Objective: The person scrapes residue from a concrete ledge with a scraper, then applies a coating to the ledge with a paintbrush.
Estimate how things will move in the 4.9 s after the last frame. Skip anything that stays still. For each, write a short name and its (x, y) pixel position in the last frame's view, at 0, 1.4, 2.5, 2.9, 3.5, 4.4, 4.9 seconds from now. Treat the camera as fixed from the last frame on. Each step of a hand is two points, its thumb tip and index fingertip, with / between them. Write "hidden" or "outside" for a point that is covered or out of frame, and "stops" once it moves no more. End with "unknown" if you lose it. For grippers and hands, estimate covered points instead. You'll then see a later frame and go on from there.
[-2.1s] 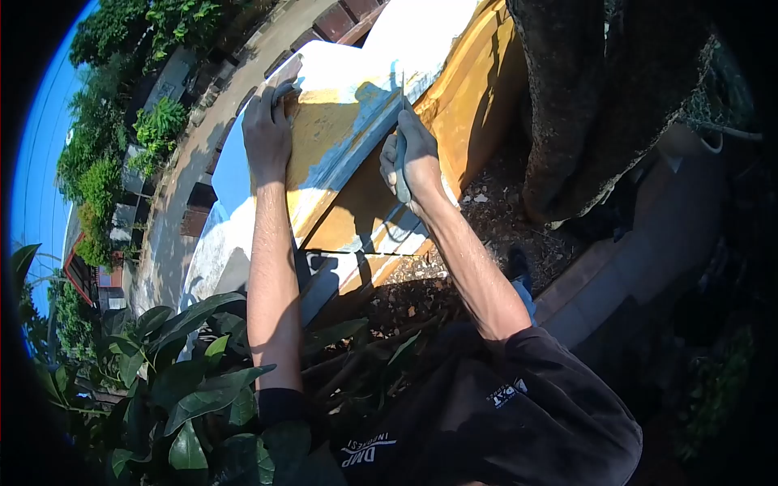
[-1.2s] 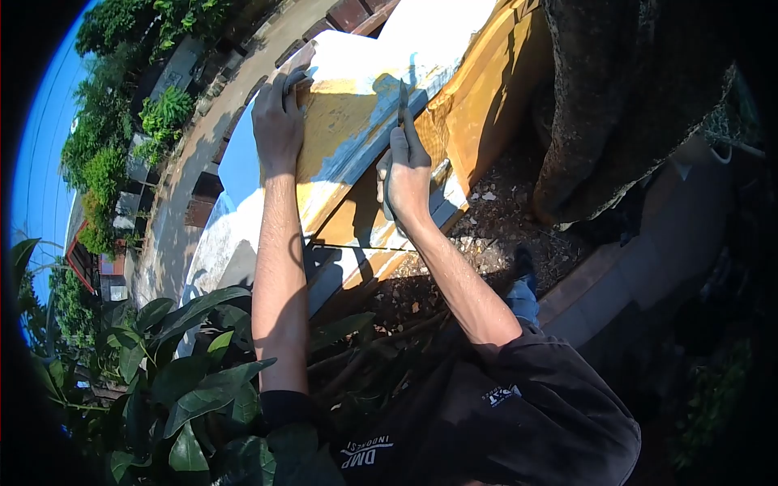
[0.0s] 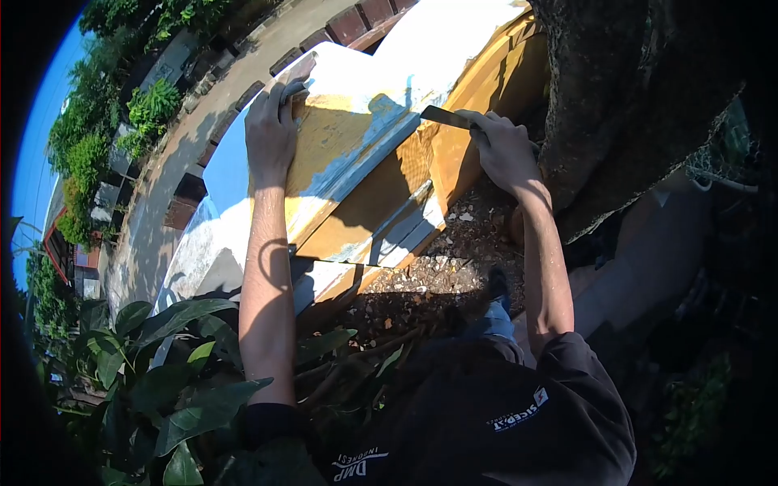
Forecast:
metal scraper with gray-green handle: (468, 124) (472, 82) (472, 86) (459, 93) (460, 92) (468, 90) (452, 99)
right hand: (461, 132)/(471, 105) (437, 93)/(450, 73) (432, 97)/(447, 73) (423, 107)/(440, 80) (422, 106)/(440, 80) (429, 102)/(446, 81) (418, 112)/(433, 88)

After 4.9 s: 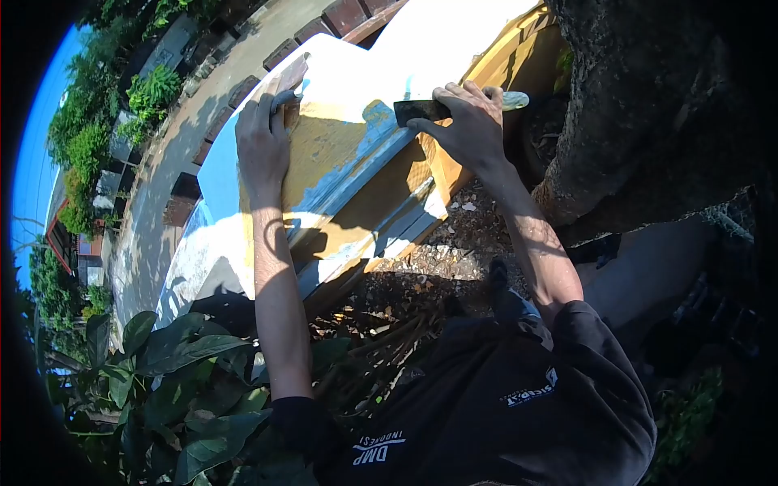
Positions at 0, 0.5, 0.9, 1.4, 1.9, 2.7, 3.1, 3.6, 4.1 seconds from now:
metal scraper with gray-green handle: (456, 108) (446, 110) (442, 112) (400, 135) (428, 122) (414, 124) (416, 125) (417, 125) (426, 129)
right hand: (417, 122)/(434, 95) (405, 129)/(424, 109) (401, 133)/(419, 114) (373, 162)/(381, 132) (389, 146)/(404, 119) (379, 153)/(393, 122) (380, 154)/(393, 123) (381, 152)/(393, 123) (387, 149)/(412, 135)

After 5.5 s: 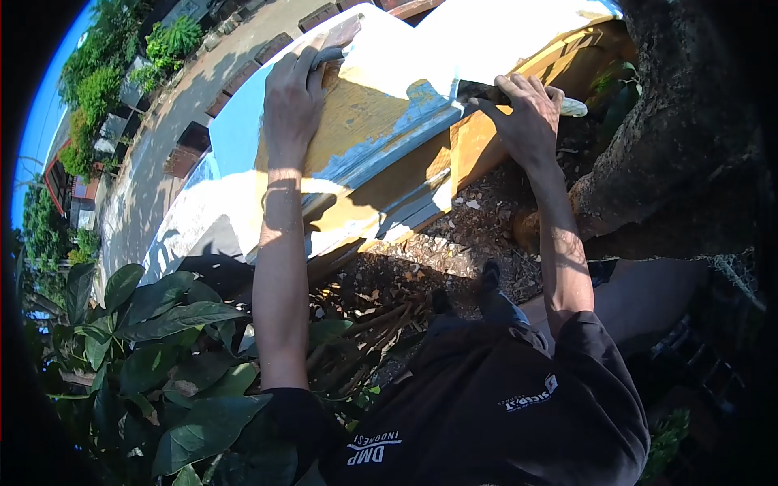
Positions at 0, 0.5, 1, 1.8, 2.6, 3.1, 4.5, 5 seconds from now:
metal scraper with gray-green handle: (515, 98) (498, 104) (530, 93) (490, 109) (444, 124) (509, 106) (457, 114) (441, 125)
right hand: (477, 103)/(495, 80) (463, 113)/(479, 92) (487, 92)/(502, 76) (449, 118)/(464, 102) (404, 143)/(418, 123) (467, 113)/(492, 90) (443, 114)/(459, 100) (434, 127)/(447, 108)

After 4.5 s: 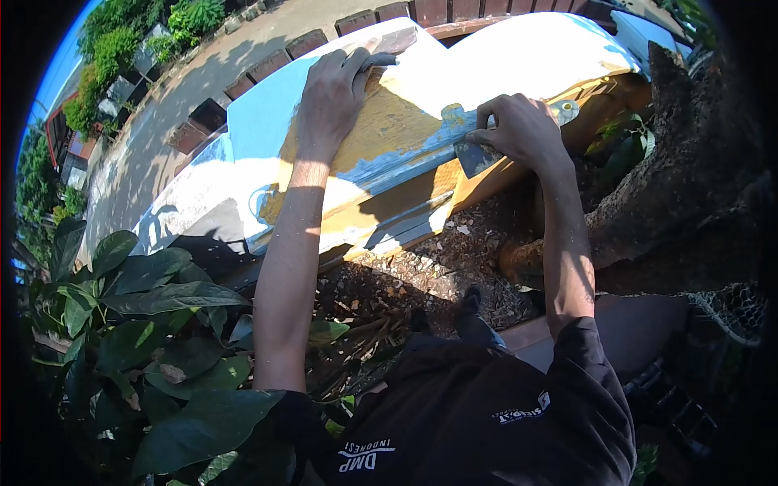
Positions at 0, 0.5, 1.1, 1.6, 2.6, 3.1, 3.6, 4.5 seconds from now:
metal scraper with gray-green handle: (484, 141) (467, 149) (448, 225) (471, 159) (407, 181) (432, 129) (418, 174) (403, 197)
folded gray sandpaper: (388, 51) (386, 50) (379, 47) (314, 82) (409, 193) (215, 218) (224, 201) (221, 201)
left hand: (365, 69)/(365, 52) (365, 71)/(365, 54) (363, 69)/(358, 48) (314, 114)/(297, 93) (355, 176)/(351, 189) (235, 206)/(209, 206) (241, 184)/(207, 204) (241, 186)/(205, 203)
right hand: (472, 139)/(488, 128) (461, 150)/(476, 134) (442, 244)/(440, 212) (471, 156)/(453, 164) (439, 179)/(419, 144) (462, 133)/(443, 107) (447, 188)/(427, 167) (430, 214)/(419, 201)

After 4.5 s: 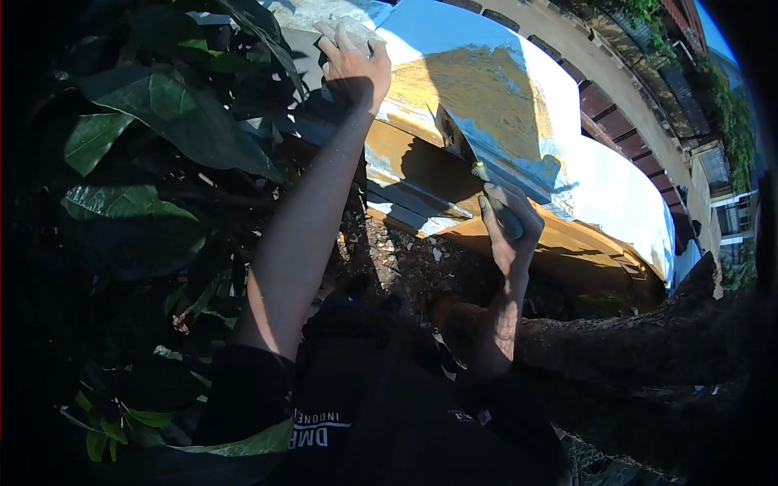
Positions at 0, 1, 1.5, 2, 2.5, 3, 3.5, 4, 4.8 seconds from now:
metal scraper with gray-green handle: (480, 171) (483, 175) (443, 146) (473, 165) (465, 155) (449, 151) (475, 162) (514, 183) (509, 249)
folded gray sandpaper: (353, 35) (352, 32) (321, 33) (325, 33) (326, 30) (323, 30) (326, 30) (326, 25) (306, 69)
left hand: (378, 43)/(339, 23) (367, 37)/(339, 15) (348, 34)/(319, 24) (346, 29)/(314, 15) (352, 34)/(322, 18) (349, 38)/(322, 21) (345, 36)/(319, 16) (337, 34)/(322, 16) (311, 90)/(316, 66)
right hand: (483, 202)/(489, 185) (482, 205)/(491, 190) (448, 177)/(456, 162) (473, 191)/(480, 179) (466, 186)/(473, 171) (456, 183)/(464, 166) (469, 185)/(477, 170) (516, 211)/(529, 195) (526, 261)/(539, 248)

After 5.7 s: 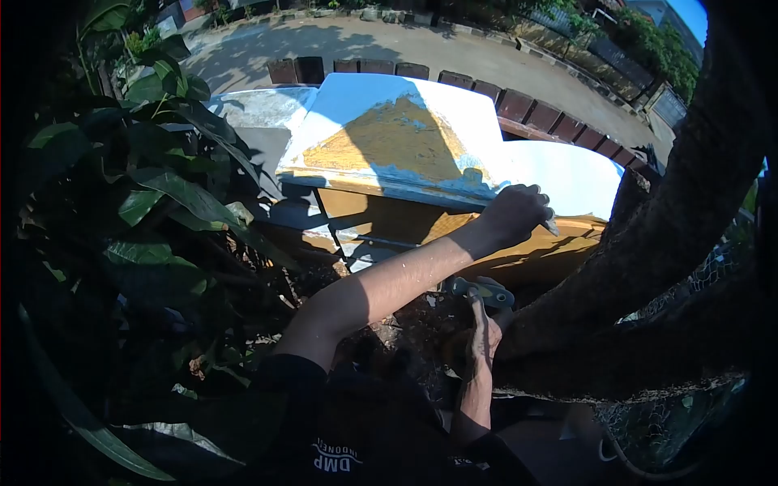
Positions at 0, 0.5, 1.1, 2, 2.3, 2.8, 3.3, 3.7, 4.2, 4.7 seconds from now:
metal scraper with gray-green handle: (468, 289) (460, 239) (482, 234) (495, 212) (475, 212) (487, 214) (489, 221) (471, 217) (473, 224) (476, 224)
folded gray sandpaper: (548, 222) (499, 170) (385, 113) (393, 111) stops
left hand: (530, 212)/(538, 216) (499, 177)/(498, 162) (390, 103)/(383, 80) (410, 120)/(395, 86) (410, 120)/(398, 87) (408, 120)/(397, 88) (409, 121)/(397, 88) stops
right hand: (473, 290)/(483, 281) (492, 256)/(483, 244) (477, 242)/(493, 229) (488, 211)/(500, 211) (463, 214)/(482, 215) (480, 215)/(488, 214) (494, 222)/(499, 211) (471, 223)/(479, 213) (484, 226)/(486, 212) (483, 226)/(485, 212)

